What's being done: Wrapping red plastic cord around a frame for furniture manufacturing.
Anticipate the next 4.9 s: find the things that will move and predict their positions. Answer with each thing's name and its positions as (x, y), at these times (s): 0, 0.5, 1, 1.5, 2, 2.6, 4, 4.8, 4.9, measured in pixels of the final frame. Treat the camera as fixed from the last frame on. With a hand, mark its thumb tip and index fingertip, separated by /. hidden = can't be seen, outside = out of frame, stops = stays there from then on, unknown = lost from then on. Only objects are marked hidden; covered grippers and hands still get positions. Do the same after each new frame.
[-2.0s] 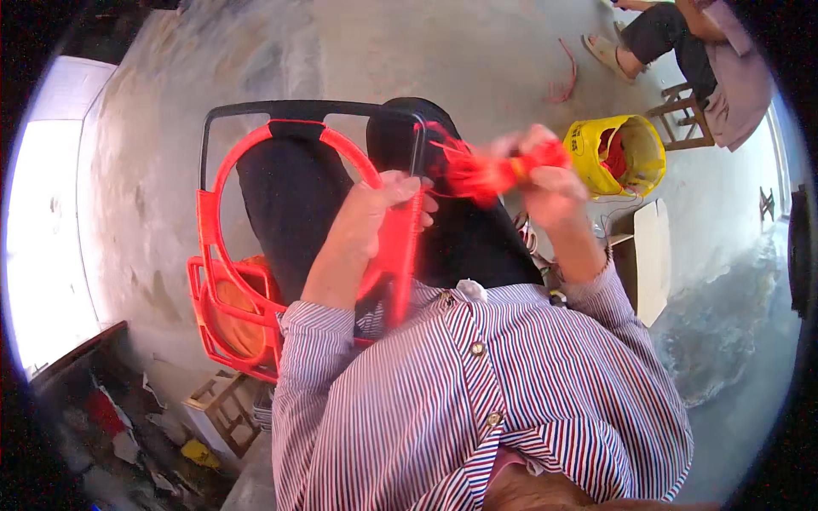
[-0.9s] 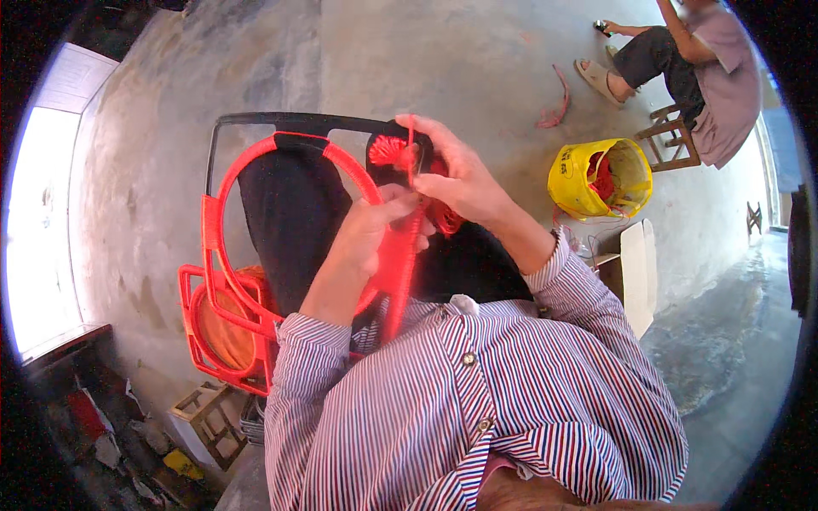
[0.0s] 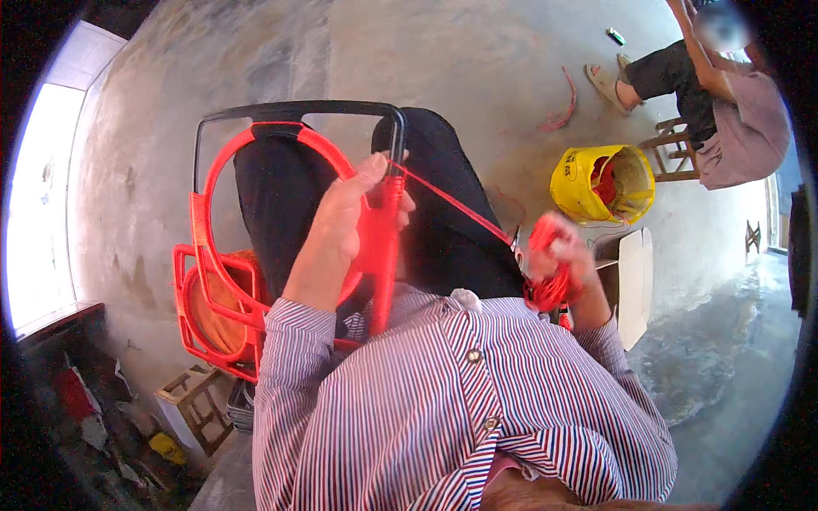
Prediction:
bundle of red plastic cord: (548, 263) (515, 168) (427, 128) (481, 163) (564, 282) (465, 247) (574, 261) (407, 132) (392, 136)
left hand: (385, 165)/(397, 175) (398, 177)/(402, 167) (384, 180)/(398, 163) (415, 181)/(423, 186) (410, 170)/(419, 179) (405, 188)/(409, 194) (388, 166)/(396, 173) (386, 171)/(406, 169) (389, 168)/(410, 170)
right hand: (566, 237)/(557, 227) (528, 145)/(516, 131) (447, 144)/(463, 121) (503, 165)/(495, 149) (589, 269)/(558, 244) (444, 244)/(435, 218) (576, 233)/(570, 238) (444, 180)/(454, 155) (431, 185)/(441, 161)

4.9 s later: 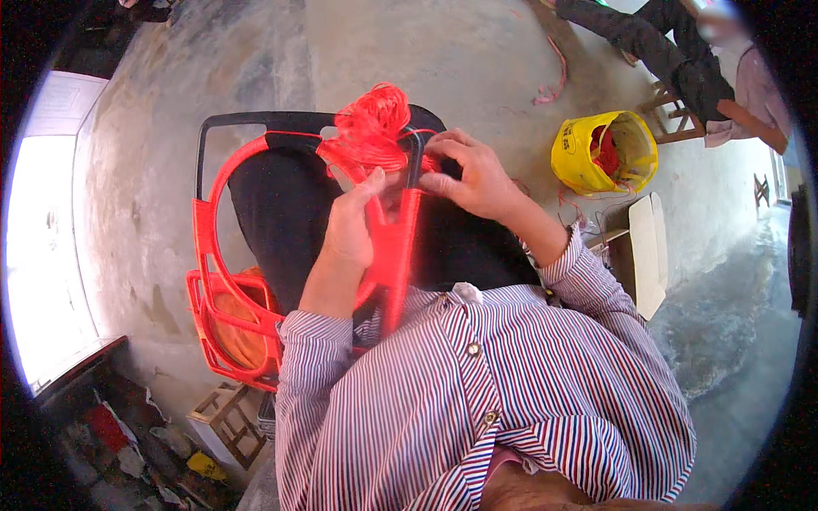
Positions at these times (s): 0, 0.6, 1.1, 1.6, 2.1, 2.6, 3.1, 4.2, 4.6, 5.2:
black frame partly wrapped in red cord: (305, 229) (305, 230) (309, 227) (305, 227) (302, 231) (306, 228) (311, 226) (305, 231) (291, 241) (299, 233)
bundle of red plastic cord: (378, 138) (514, 183) (510, 198) (510, 254) (517, 206) (461, 209) (452, 185) (534, 231) (561, 253) (386, 164)
left hand: (379, 171)/(401, 170) (406, 182)/(412, 188) (410, 183)/(414, 188) (397, 166)/(411, 177) (394, 170)/(399, 183) (399, 171)/(404, 177) (403, 182)/(406, 193) (390, 179)/(394, 184) (363, 175)/(376, 173) (365, 181)/(349, 150)
right hand: (424, 182)/(432, 156) (557, 169)/(550, 153) (500, 157)/(494, 139) (497, 254)/(497, 237) (523, 173)/(517, 145) (433, 211)/(434, 198) (442, 205)/(425, 165) (539, 228)/(528, 214) (559, 231)/(556, 230) (393, 170)/(382, 156)

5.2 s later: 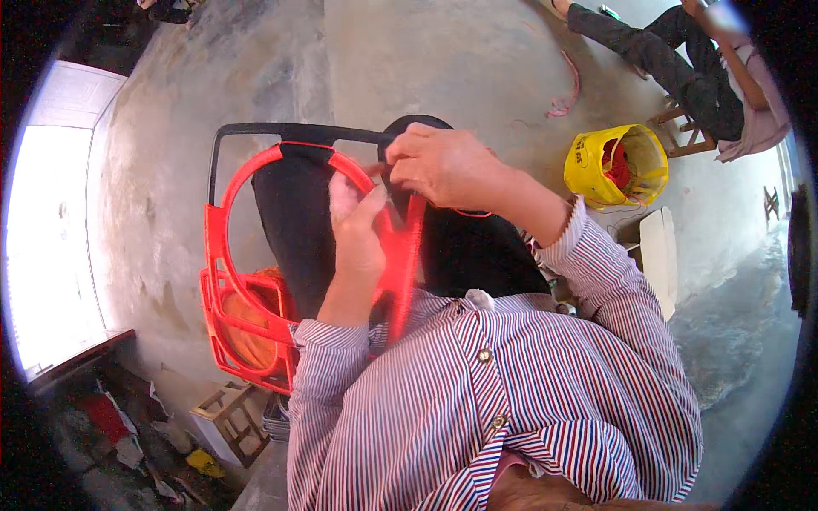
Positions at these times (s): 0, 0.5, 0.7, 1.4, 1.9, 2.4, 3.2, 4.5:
bundle of red plastic cord: (399, 172) (388, 156) (478, 171) (630, 300) (608, 217) (428, 172) (495, 211) (407, 157)
left hand: (378, 188)/(364, 158) (387, 185)/(407, 171) (411, 194)/(422, 198) (402, 185)/(414, 191) (401, 181)/(405, 189) (424, 196)/(425, 199) (427, 200)/(428, 207) (384, 185)/(381, 158)
right hand: (406, 179)/(396, 165) (437, 189)/(441, 169) (515, 160)/(505, 148) (673, 300)/(639, 274) (620, 190)/(602, 171) (424, 182)/(407, 123) (500, 211)/(492, 191) (413, 181)/(396, 156)

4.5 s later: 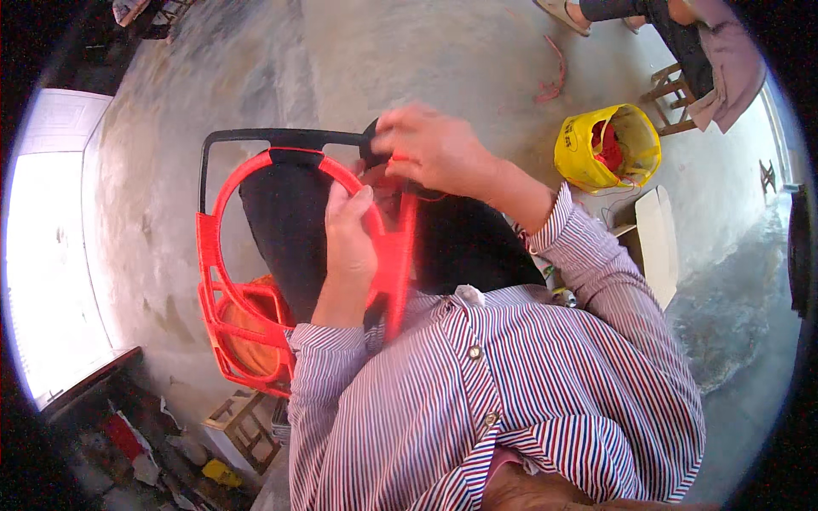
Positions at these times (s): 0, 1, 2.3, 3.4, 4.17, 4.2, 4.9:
black frame partly wrapped in red cord: (307, 240) (318, 234) (306, 243) (303, 228) (350, 116) (361, 110) (431, 135)
bundle of red plastic cord: (390, 156) (458, 172) (545, 190) (471, 278) (475, 258) (476, 258) (488, 256)
left hand: (367, 187)/(364, 160) (400, 188)/(424, 195) (394, 194)/(401, 186) (379, 167)/(406, 168) (504, 176)/(497, 181) (512, 166)/(505, 169) (443, 141)/(440, 148)
right hand: (398, 180)/(378, 157) (501, 138)/(478, 137) (534, 167)/(524, 151) (458, 297)/(441, 274) (464, 281)/(453, 253) (464, 280)/(453, 249) (474, 278)/(467, 252)

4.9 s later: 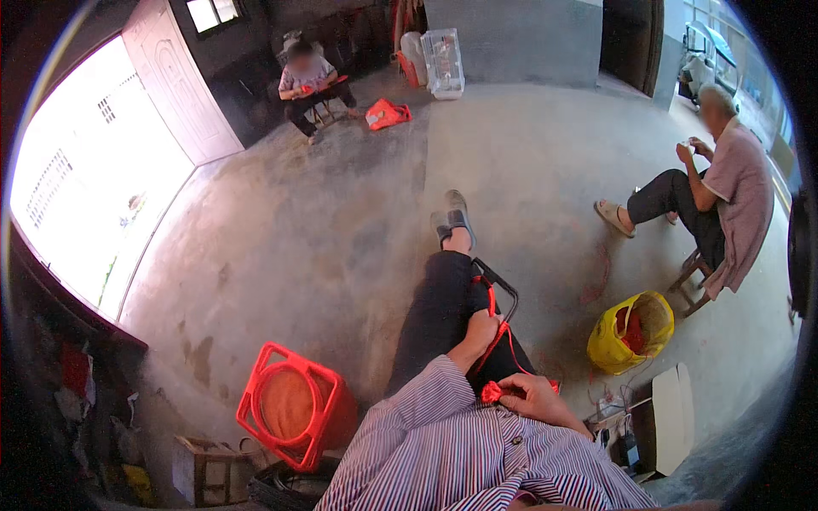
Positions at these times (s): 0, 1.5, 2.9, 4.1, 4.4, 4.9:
bundle of red plastic cord: (514, 391) (538, 308) (619, 381) (556, 373) (532, 349) (470, 283)
left hand: (501, 316)/(497, 321) (485, 280)/(490, 301) (492, 308)/(497, 319) (498, 314)/(503, 308) (531, 352)/(528, 331) (479, 290)/(492, 277)
right hand: (500, 404)/(499, 387) (534, 299)/(537, 288) (623, 359)/(622, 367) (552, 358)/(553, 357) (544, 338)/(527, 344) (515, 311)/(513, 295)

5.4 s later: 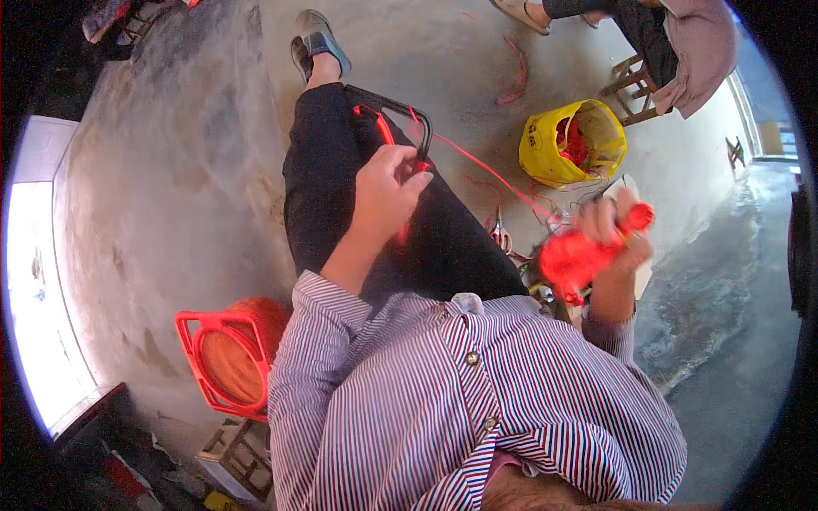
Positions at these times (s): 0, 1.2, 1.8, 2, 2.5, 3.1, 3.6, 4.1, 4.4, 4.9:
bundle of red plastic cord: (592, 249) (506, 246) (418, 146) (435, 151) (552, 266) (456, 196) (363, 126) (462, 138) (493, 359) (618, 403)
left hand: (425, 177)/(412, 155) (419, 168)/(408, 144) (388, 124)/(385, 128) (409, 124)/(427, 139) (413, 141)/(413, 146) (460, 183)/(456, 162) (371, 125)/(370, 103) (411, 155)/(410, 129) (431, 173)/(417, 150) (429, 164)/(419, 144)
right hand: (632, 237)/(626, 229) (483, 253)/(487, 230) (430, 157)/(430, 130) (445, 182)/(447, 152) (551, 253)/(541, 251) (493, 177)/(450, 185) (484, 131)/(458, 119) (473, 151)/(482, 143) (537, 367)/(531, 322) (665, 417)/(610, 419)

